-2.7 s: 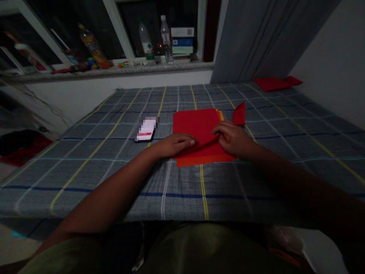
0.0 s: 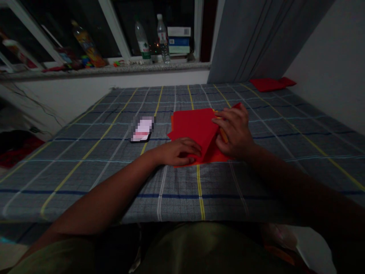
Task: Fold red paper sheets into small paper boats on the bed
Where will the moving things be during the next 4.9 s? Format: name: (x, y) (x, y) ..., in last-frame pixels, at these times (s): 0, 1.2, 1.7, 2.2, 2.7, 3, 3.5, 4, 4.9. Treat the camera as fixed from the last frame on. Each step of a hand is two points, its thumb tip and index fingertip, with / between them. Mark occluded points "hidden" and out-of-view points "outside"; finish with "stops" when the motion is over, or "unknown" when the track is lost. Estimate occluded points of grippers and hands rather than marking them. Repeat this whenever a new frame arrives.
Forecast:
red paper sheet: (195, 137) (209, 152) (209, 150) (200, 142) (197, 140) (197, 140) (199, 141) stops
left hand: (194, 161)/(199, 161) (200, 152)/(202, 151) (208, 156)/(208, 142) (186, 139)/(185, 128) (183, 130)/(184, 134) (181, 130)/(186, 132) (185, 140)/(187, 138) stops
right hand: (217, 137)/(208, 123) (215, 143)/(203, 142) (215, 147)/(202, 143) (200, 164)/(193, 140) (201, 158)/(196, 148) (204, 159)/(202, 152) (206, 159)/(205, 153) (204, 153)/(194, 150) (200, 152)/(194, 148)

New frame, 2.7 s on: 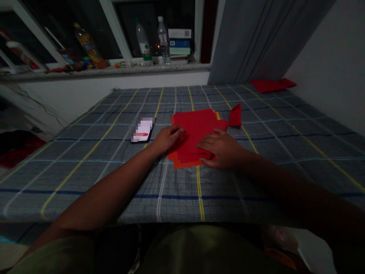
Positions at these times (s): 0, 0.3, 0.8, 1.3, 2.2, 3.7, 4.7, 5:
left hand: (183, 130)/(184, 135) (181, 131)/(186, 133) (185, 140)/(187, 139) (183, 139)/(187, 139) (183, 139)/(186, 138) (185, 145)/(193, 137) stops
right hand: (201, 158)/(196, 148) (204, 159)/(202, 153) (206, 160)/(205, 154) (204, 154)/(194, 151) (200, 153)/(194, 149) (211, 152)/(198, 143) (212, 153)/(199, 147) (212, 154)/(199, 147)

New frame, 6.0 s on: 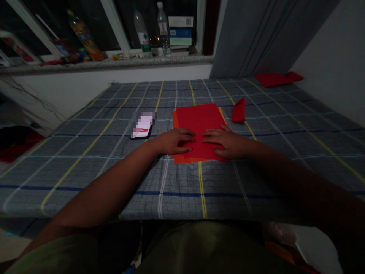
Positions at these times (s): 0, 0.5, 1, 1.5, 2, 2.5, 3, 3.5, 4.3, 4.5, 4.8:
right hand: (215, 151)/(201, 143) (214, 151)/(200, 143) (214, 152)/(202, 143) (218, 156)/(209, 144) (225, 158)/(212, 143) (215, 147)/(206, 139) (212, 139)/(202, 131) (214, 139)/(204, 135) (211, 144)/(204, 136) (213, 138)/(207, 134) (217, 129)/(210, 129)

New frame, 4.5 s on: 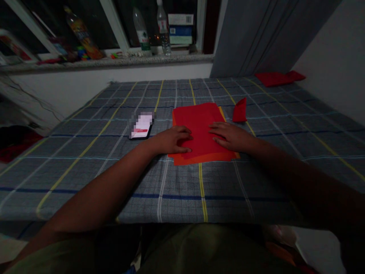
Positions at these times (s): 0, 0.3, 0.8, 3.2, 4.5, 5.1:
left hand: (190, 152)/(192, 140) (189, 151)/(192, 140) (189, 152)/(192, 140) (196, 157)/(197, 142) stops
right hand: (213, 138)/(207, 134) (217, 129)/(210, 129) (223, 141)/(211, 130) (211, 130)/(210, 133) (212, 130)/(209, 128) (209, 131)/(207, 135)

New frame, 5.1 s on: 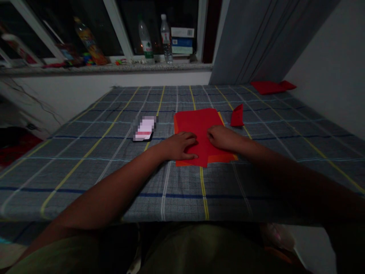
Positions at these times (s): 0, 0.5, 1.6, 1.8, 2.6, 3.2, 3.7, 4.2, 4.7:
left hand: (197, 159)/(197, 144) (196, 158)/(197, 145) (189, 140)/(194, 133) (182, 131)/(191, 125) (186, 148)/(194, 145) (193, 143)/(190, 143) (201, 149)/(196, 152) (200, 148)/(197, 150) (199, 143)/(199, 144)
right hand: (209, 135)/(207, 139) (210, 149)/(205, 152) (203, 153)/(201, 139) (203, 164)/(200, 142) (208, 149)/(203, 151) (208, 141)/(205, 142) (205, 142)/(202, 144) (204, 142)/(202, 145) (205, 141)/(202, 142)

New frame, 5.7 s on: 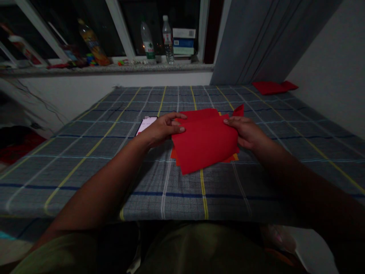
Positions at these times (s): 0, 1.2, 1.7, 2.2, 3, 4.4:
red paper sheet: (205, 143) (207, 169) (207, 154) (206, 154) (214, 153) (216, 155)
left hand: (186, 131)/(187, 120) (200, 142)/(198, 140) (193, 133)/(189, 133) (190, 139)/(189, 131) (186, 144)/(188, 140) (183, 141)/(188, 138)
right hand: (222, 120)/(226, 124) (208, 136)/(207, 138) (203, 139)/(194, 129) (195, 152)/(190, 141) (198, 150)/(192, 139) (198, 151)/(193, 142)

